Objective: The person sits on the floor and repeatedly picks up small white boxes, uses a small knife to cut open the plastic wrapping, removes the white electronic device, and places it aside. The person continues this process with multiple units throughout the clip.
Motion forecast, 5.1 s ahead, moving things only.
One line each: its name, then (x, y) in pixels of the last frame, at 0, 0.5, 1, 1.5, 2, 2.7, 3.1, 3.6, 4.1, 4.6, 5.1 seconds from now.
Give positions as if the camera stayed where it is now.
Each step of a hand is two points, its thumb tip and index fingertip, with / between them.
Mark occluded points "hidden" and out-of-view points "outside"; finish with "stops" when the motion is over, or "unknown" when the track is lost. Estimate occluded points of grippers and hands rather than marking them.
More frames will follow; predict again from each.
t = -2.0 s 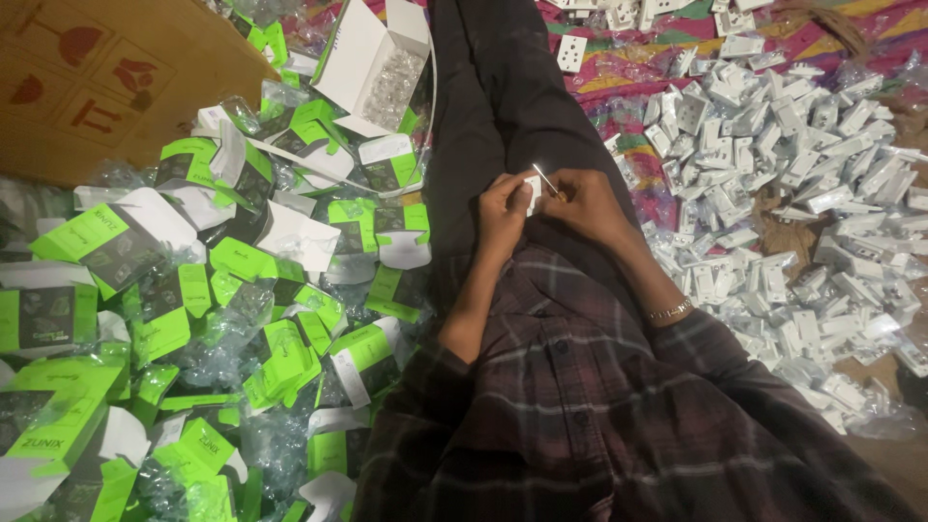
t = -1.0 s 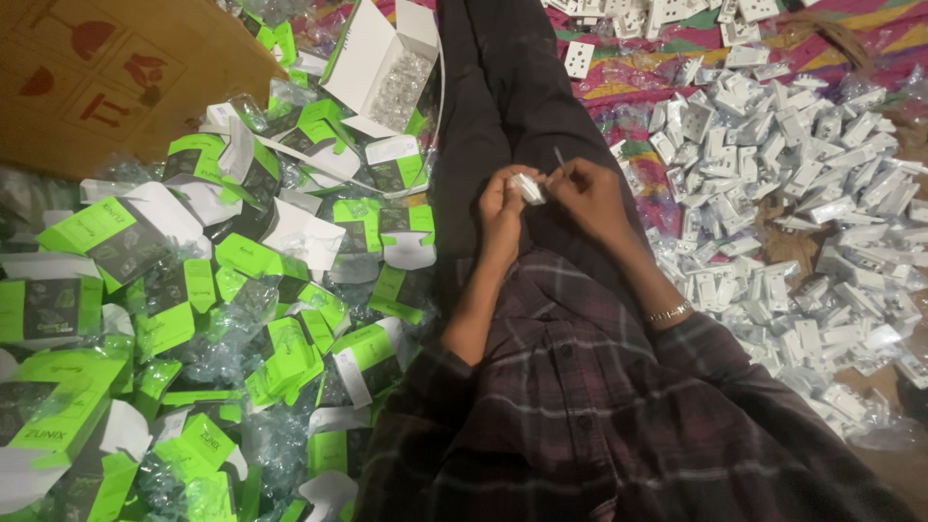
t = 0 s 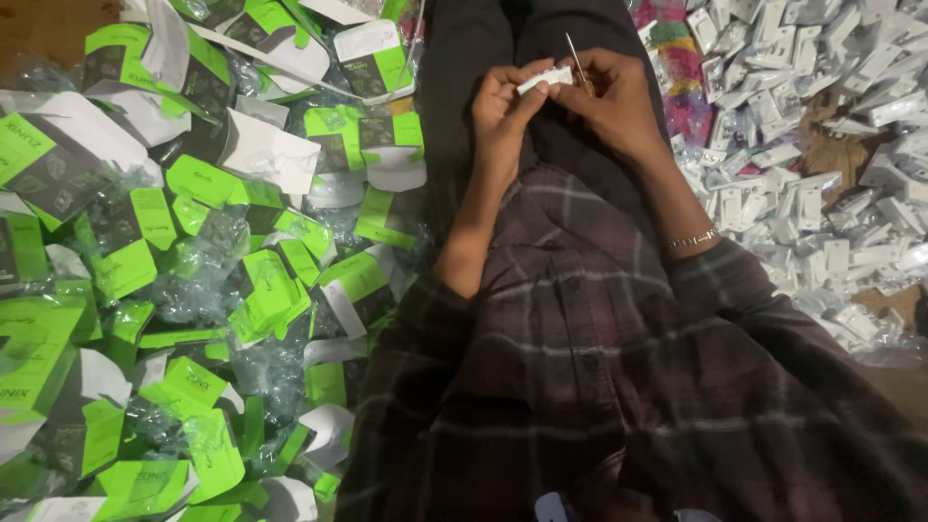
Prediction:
small white switch module: (545, 80) (555, 80) (556, 72) (546, 67) (522, 77) (523, 80) (531, 88) (532, 84) (557, 101) (563, 121) (540, 90)
thin metal cutting tool: (579, 65) (581, 63) (593, 58) (576, 67) (595, 50) (565, 78) (595, 55) (585, 54) (625, 48) (630, 47) (685, 60)
clear plastic wrapper: (545, 80) (555, 80) (556, 72) (546, 67) (543, 75) (536, 83) (546, 85) (542, 86) (575, 82) (581, 88) (560, 74)
left hand: (538, 86)/(529, 79) (557, 99)/(547, 60) (543, 82)/(543, 61) (549, 83)/(544, 54) (510, 68)/(526, 49) (529, 77)/(519, 38) (534, 78)/(534, 46) (533, 76)/(533, 48) (557, 91)/(563, 79) (574, 118)/(580, 98) (537, 82)/(538, 58)
right hand: (554, 86)/(560, 76) (570, 84)/(563, 63) (581, 75)/(575, 72) (556, 84)/(568, 90) (574, 65)/(579, 76) (543, 97)/(557, 102) (571, 64)/(574, 78) (551, 94)/(565, 84) (598, 42)/(596, 64) (602, 37)/(605, 54) (572, 81)/(593, 61)

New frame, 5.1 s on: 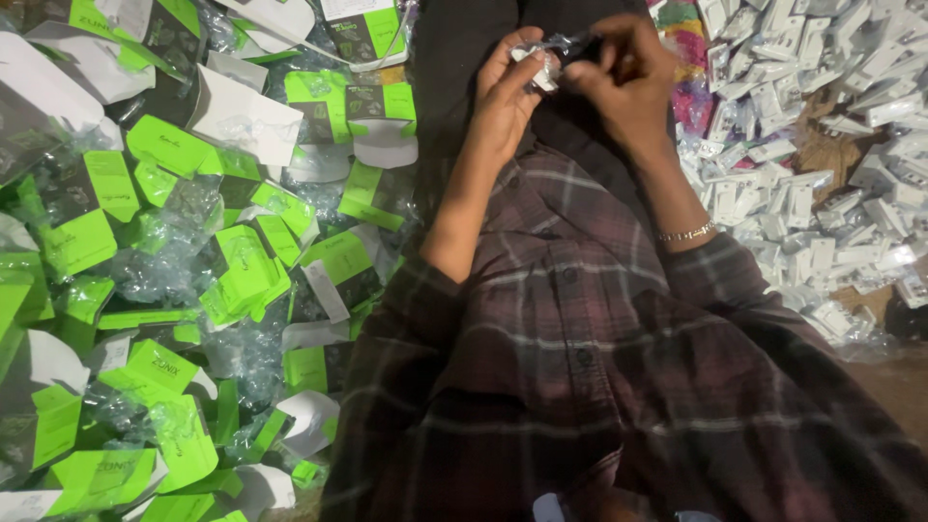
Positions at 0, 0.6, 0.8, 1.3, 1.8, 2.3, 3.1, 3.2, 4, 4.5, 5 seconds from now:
small white switch module: (538, 67) (548, 60) (562, 60) (551, 43) (592, 118) hidden hidden hidden hidden hidden hidden
thin metal cutting tool: (694, 43) (815, 79) (879, 98) (692, 91) (602, 88) hidden hidden hidden hidden hidden hidden
clear plastic wrapper: (560, 51) (572, 42) (593, 46) (559, 31) (553, 60) hidden hidden hidden hidden hidden hidden
left hand: (535, 58)/(537, 31) (555, 48)/(557, 24) (569, 47)/(572, 25) (547, 24)/(552, 8) (527, 38)/(536, 38) (351, 98)/(346, 89) (451, 95)/(449, 55) (431, 97)/(424, 63) (538, 123)/(532, 120) (611, 106)/(611, 55) (566, 64)/(566, 35)
right hand: (573, 58)/(596, 38) (604, 49)/(609, 60) (740, 17)/(739, 20) (557, 43)/(576, 34) (632, 55)/(636, 61) (690, 55)/(685, 73) outside outside (899, 147)/(889, 131) (837, 145)/(843, 124) (761, 72)/(785, 43)

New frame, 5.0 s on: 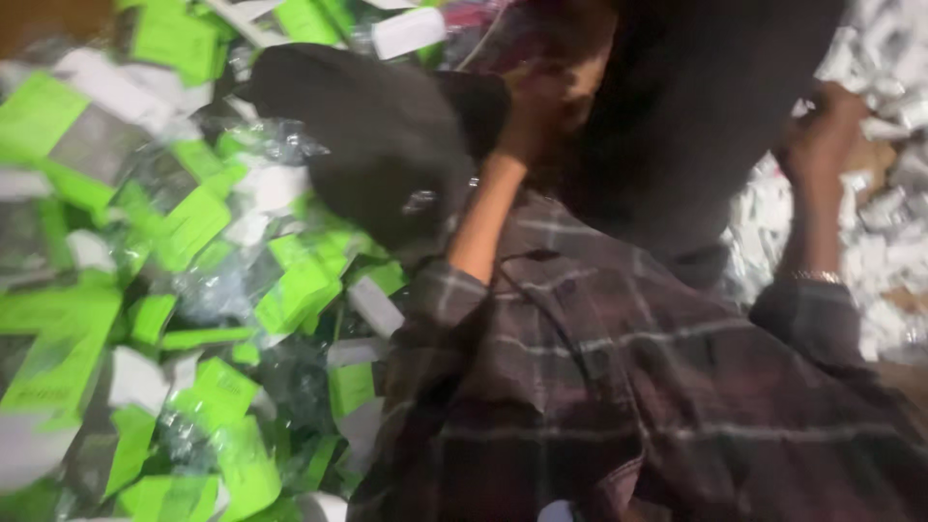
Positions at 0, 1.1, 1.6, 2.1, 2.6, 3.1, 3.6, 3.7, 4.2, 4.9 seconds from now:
small white switch module: hidden hidden hidden (767, 113) (452, 121) (479, 72) (454, 85) (449, 80) (453, 76) (434, 83)
clear plastic wrapper: hidden hidden hidden (767, 113) (452, 121) (479, 72) (454, 85) (449, 80) (453, 76) (434, 83)
left hand: (591, 91)/(590, 64) (481, 152)/(465, 134) (495, 122)/(474, 105) (617, 185)/(580, 134) (469, 130)/(440, 85) (489, 80)/(469, 62) (474, 88)/(455, 63) (467, 81)/(448, 56) (460, 74)/(443, 50) (437, 78)/(422, 54)

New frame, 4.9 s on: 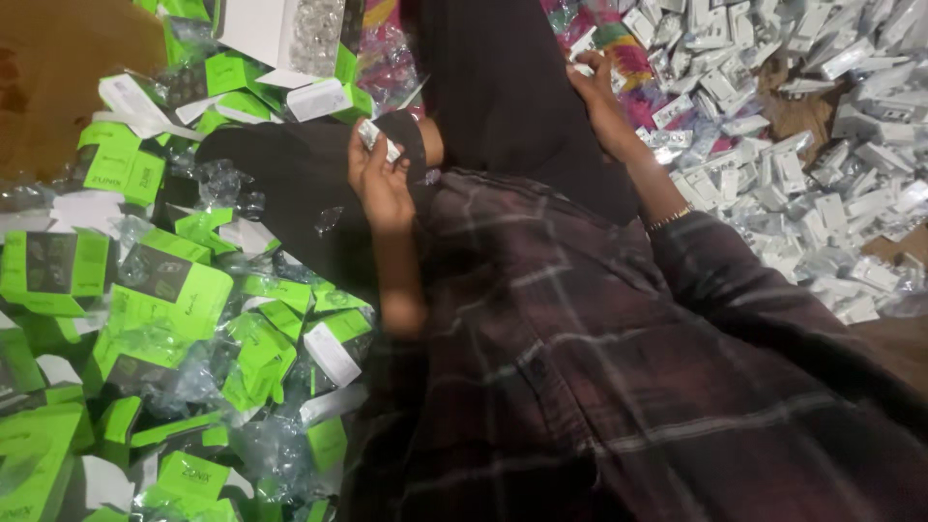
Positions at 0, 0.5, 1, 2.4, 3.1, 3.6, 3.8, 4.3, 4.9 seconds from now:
small white switch module: (378, 141) (398, 123) (409, 106) (440, 110) (451, 109) (439, 105) stops
thin metal cutting tool: hidden hidden (470, 61) (459, 94) (453, 84) (466, 85) (472, 84) (465, 88) (464, 92)
clear plastic wrapper: (378, 141) (398, 123) (409, 106) (440, 110) (451, 109) (439, 105) (443, 104) (440, 114) (436, 110)
left hand: (379, 137)/(362, 118) (403, 121)/(377, 97) (396, 101)/(398, 69) (434, 102)/(439, 68) (445, 102)/(448, 89) (434, 103)/(440, 85) (418, 102)/(445, 84) (425, 99)/(439, 80) (427, 104)/(434, 101)
right hand: (566, 54)/(567, 46) (649, 23)/outside (482, 71)/(484, 91) (453, 120)/(464, 107) (451, 105)/(476, 105) (458, 92)/(468, 97) (456, 82)/(471, 93) (445, 108)/(463, 107) (444, 108)/(471, 109)

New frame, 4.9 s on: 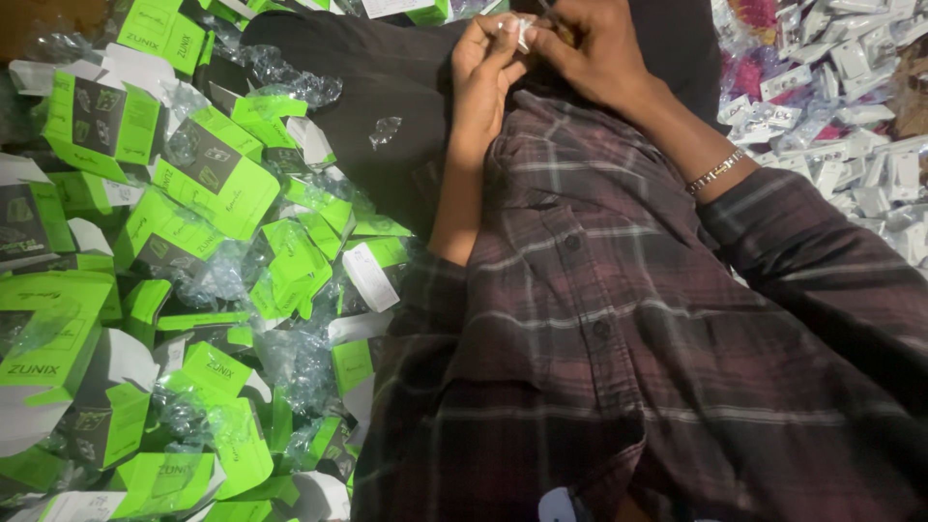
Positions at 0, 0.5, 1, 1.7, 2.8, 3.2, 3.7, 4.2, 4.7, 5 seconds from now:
small white switch module: (518, 32) (528, 19) (508, 13) (519, 25) (524, 25) (522, 25) (495, 9) (513, 25) (510, 44) (519, 24)
thin metal cutting tool: (554, 16) outside outside outside outside outside outside (538, 22) (538, 19) (541, 5)
clear plastic wrapper: (518, 32) (528, 19) (508, 13) (519, 25) (524, 25) (522, 25) (495, 9) (513, 25) (510, 44) (519, 24)
left hand: (509, 23)/(515, 22) (517, 26)/outside (499, 28)/(492, 4) (531, 24)/outside (521, 25)/(523, 0) (510, 23)/(520, 3) (495, 10)/outside (505, 17)/outside (501, 16)/(510, 11) (502, 16)/(508, 7)
right hand: (528, 31)/(557, 38) outside/(560, 3) (527, 13)/(533, 19) (540, 19)/(537, 11) (539, 4)/(549, 10) outside (541, 36)/(548, 20) (521, 48)/(544, 32) (522, 39)/(546, 43) (521, 30)/(540, 25)

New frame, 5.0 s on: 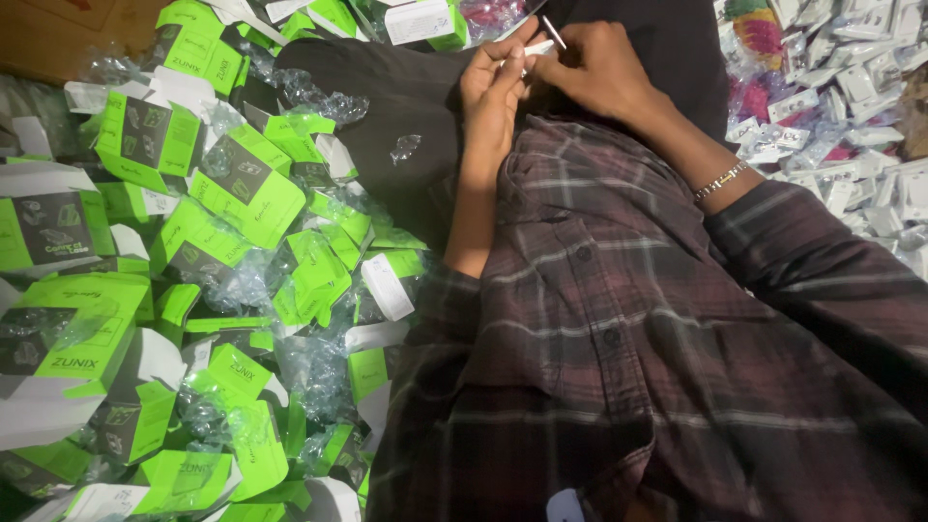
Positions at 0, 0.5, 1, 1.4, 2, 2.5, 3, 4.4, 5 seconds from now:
small white switch module: (534, 52) (539, 44) (539, 48) (537, 47) (553, 52) (560, 74) (547, 71) (529, 57) (495, 46)
thin metal cutting tool: (555, 35) (559, 34) (557, 37) (552, 29) (564, 35) (622, 93) (568, 54) outside outside
clear plastic wrapper: (534, 52) (539, 44) (539, 48) (537, 47) (553, 52) (560, 74) (547, 71) (524, 19) outside
left hand: (518, 45)/(523, 37) (541, 48)/(539, 19) (538, 49)/(537, 22) (543, 50)/(539, 21) (550, 55)/(556, 22) (555, 42)/(575, 61) (545, 39)/(565, 16) (525, 29)/(528, 20) (483, 27)/(491, 3)
right hand: (536, 57)/(554, 53) (550, 56)/(542, 37) (545, 63)/(538, 32) (545, 55)/(543, 14) (560, 57)/(561, 52) (578, 46)/(595, 73) (563, 70)/(555, 47) outside outside

